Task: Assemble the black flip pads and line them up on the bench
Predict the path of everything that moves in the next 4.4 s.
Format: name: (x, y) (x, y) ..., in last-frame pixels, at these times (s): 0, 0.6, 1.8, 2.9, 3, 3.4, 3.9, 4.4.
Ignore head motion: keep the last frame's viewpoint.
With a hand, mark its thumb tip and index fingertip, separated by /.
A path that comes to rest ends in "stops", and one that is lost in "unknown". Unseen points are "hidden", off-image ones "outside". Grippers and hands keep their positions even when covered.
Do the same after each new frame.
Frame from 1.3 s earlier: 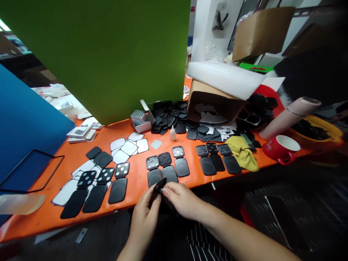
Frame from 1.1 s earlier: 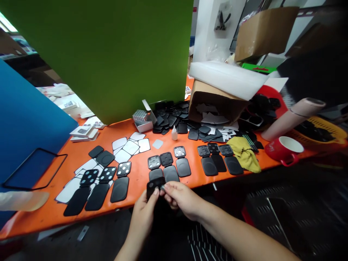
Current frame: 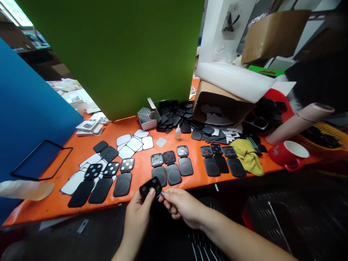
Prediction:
black flip pad: (152, 199) (159, 207) (141, 175) stops
black flip pad: (158, 170) (158, 170) (155, 170) (167, 185) (165, 185) (167, 184) (168, 191) (170, 188)
small metal blade: (162, 194) (170, 206) (176, 181) (169, 184) (169, 181) (169, 185) (172, 176) (172, 181)
left hand: (155, 192)/(156, 190) (156, 217)/(162, 206) (160, 170)/(157, 161) (172, 195)/(167, 176) (171, 194)/(165, 175) (169, 197)/(168, 178) (169, 188)/(168, 177) (169, 199)/(169, 182)
right hand: (166, 190)/(162, 200) (165, 193)/(163, 201) (178, 180)/(174, 186) (167, 186)/(170, 190) (169, 184)/(167, 187) (168, 188)/(171, 192) (174, 174)/(171, 182) (173, 184)/(172, 187)

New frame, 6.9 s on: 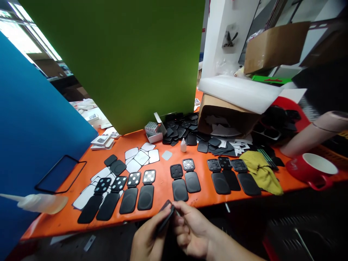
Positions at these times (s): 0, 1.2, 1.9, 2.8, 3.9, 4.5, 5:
black flip pad: (165, 220) (163, 188) stops
black flip pad: (178, 183) (181, 179) (188, 208) (176, 200) (175, 202) (177, 202) (176, 205)
small metal blade: (176, 211) (194, 198) (182, 173) (180, 192) (176, 203) (177, 208) (179, 197)
left hand: (164, 222)/(168, 209) (186, 184)/(174, 165) (196, 218)/(196, 218) (181, 206)/(176, 189) (178, 216)/(175, 191) (183, 214)/(181, 196) (179, 214)/(173, 192)
right hand: (174, 203)/(177, 215) (197, 198)/(191, 201) (183, 175)/(180, 177) (182, 193)/(181, 194) (177, 204)/(178, 208) (173, 210)/(178, 216) (181, 196)/(182, 205)

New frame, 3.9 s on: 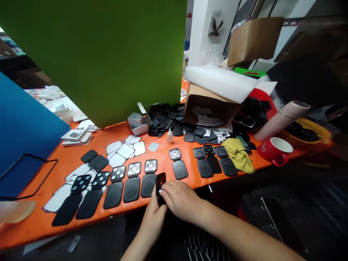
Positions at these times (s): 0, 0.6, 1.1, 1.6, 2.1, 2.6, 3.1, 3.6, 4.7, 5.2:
black flip pad: (161, 190) (163, 190) (162, 193) (163, 196) (164, 201) (152, 198) (161, 207) (156, 202) (167, 171) (165, 170)
small metal blade: (162, 191) (163, 196) (165, 186) (167, 188) (169, 191) (159, 189) hidden hidden hidden (185, 169)
left hand: (165, 203)/(161, 181) (169, 200)/(167, 184) (166, 201)/(159, 181) (166, 206)/(159, 183) (167, 212)/(166, 191) (156, 198)/(156, 188) (161, 214)/(165, 196) (160, 203)/(159, 195) (163, 160)/(162, 151) (175, 172)/(175, 163)
right hand: (163, 192)/(164, 196) (159, 198)/(164, 202) (167, 184)/(168, 193) (167, 182)/(167, 191) (163, 191)/(168, 199) (161, 188)/(161, 198) (166, 191)/(170, 201) (165, 191)/(167, 205) (174, 175)/(181, 162) (178, 170)/(180, 174)

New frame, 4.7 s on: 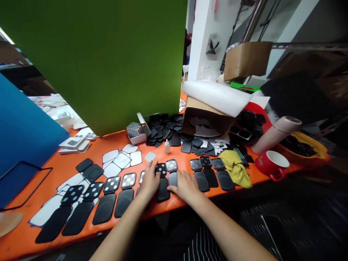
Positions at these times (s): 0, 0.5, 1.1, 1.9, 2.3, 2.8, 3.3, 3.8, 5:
black flip pad: (173, 175) (172, 182) (159, 198) (166, 197) (162, 200) (163, 200) (164, 210) (163, 217) (163, 219)
small metal blade: hidden (181, 182) (174, 180) (166, 204) (162, 201) (163, 208) (165, 205) (167, 203) hidden
left hand: (159, 171)/(158, 161) (170, 184)/(170, 175) (163, 200)/(164, 188) (167, 211)/(167, 194) (166, 215)/(164, 190) (167, 213)/(169, 198) (165, 224)/(164, 196) (166, 228)/(165, 204) (155, 234)/(165, 209)
right hand: (169, 187)/(177, 173) (173, 182)/(175, 186) (174, 185)/(170, 180) (160, 203)/(167, 207) (163, 203)/(164, 206) (160, 209)/(164, 214) (167, 196)/(167, 202) (162, 201)/(167, 211) (169, 201)/(159, 213)

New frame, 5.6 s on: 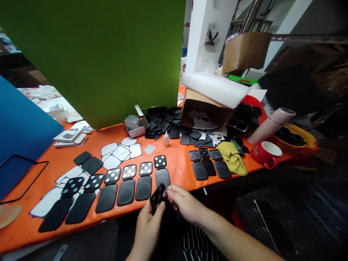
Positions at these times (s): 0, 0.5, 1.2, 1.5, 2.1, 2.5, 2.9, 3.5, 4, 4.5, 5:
black flip pad: (159, 203) (167, 205) (160, 202) (170, 203) (179, 175) (178, 169) stops
black flip pad: (198, 166) (198, 166) (198, 166) (198, 166) (198, 166) (198, 166) (198, 166) (198, 166) (198, 166) (188, 180) (177, 194)
small metal blade: (166, 191) hidden hidden hidden (208, 178) (204, 186) (207, 190) (213, 190) (218, 189) (210, 176) (181, 186)
left hand: (164, 202)/(163, 190) (162, 214)/(169, 193) (164, 204)/(164, 191) (168, 217)/(176, 201) (179, 163)/(175, 154) (184, 167)/(185, 158) (187, 174)/(187, 163) (198, 174)/(196, 163) (208, 166)/(194, 149) (195, 176)/(196, 170) (180, 207)/(177, 184)
right hand: (168, 188)/(166, 199) (169, 189)/(169, 200) (170, 190)/(170, 204) (177, 188)/(174, 202) (207, 171)/(205, 182) (208, 185)/(203, 189) (211, 203)/(204, 200) (203, 192)/(202, 197) (214, 187)/(212, 191) (214, 177)/(206, 177) (184, 189)/(183, 192)

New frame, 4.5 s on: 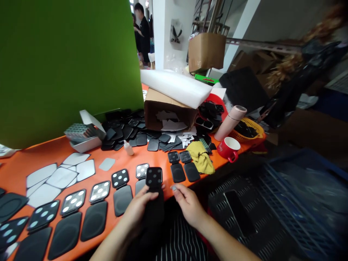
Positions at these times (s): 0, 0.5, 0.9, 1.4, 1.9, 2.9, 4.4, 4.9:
black flip pad: (154, 196) (141, 216) (135, 223) (128, 223) (128, 234) (132, 220) (139, 229) (129, 229)
small metal blade: (174, 188) (136, 212) (128, 228) (122, 230) (121, 228) (126, 222) hidden (130, 212)
left hand: (157, 192)/(160, 183) (138, 238)/(137, 207) (131, 256)/(134, 218) (127, 248)/(131, 211) (124, 258)/(138, 223) (128, 237)/(133, 211) (124, 256)/(137, 217) (130, 232)/(129, 207)
right hand: (176, 190)/(170, 191) (138, 217)/(139, 220) (120, 242)/(128, 238) (124, 230)/(124, 233) (124, 227)/(121, 231) (118, 242)/(127, 231) (138, 214)/(140, 226) (134, 205)/(129, 219)

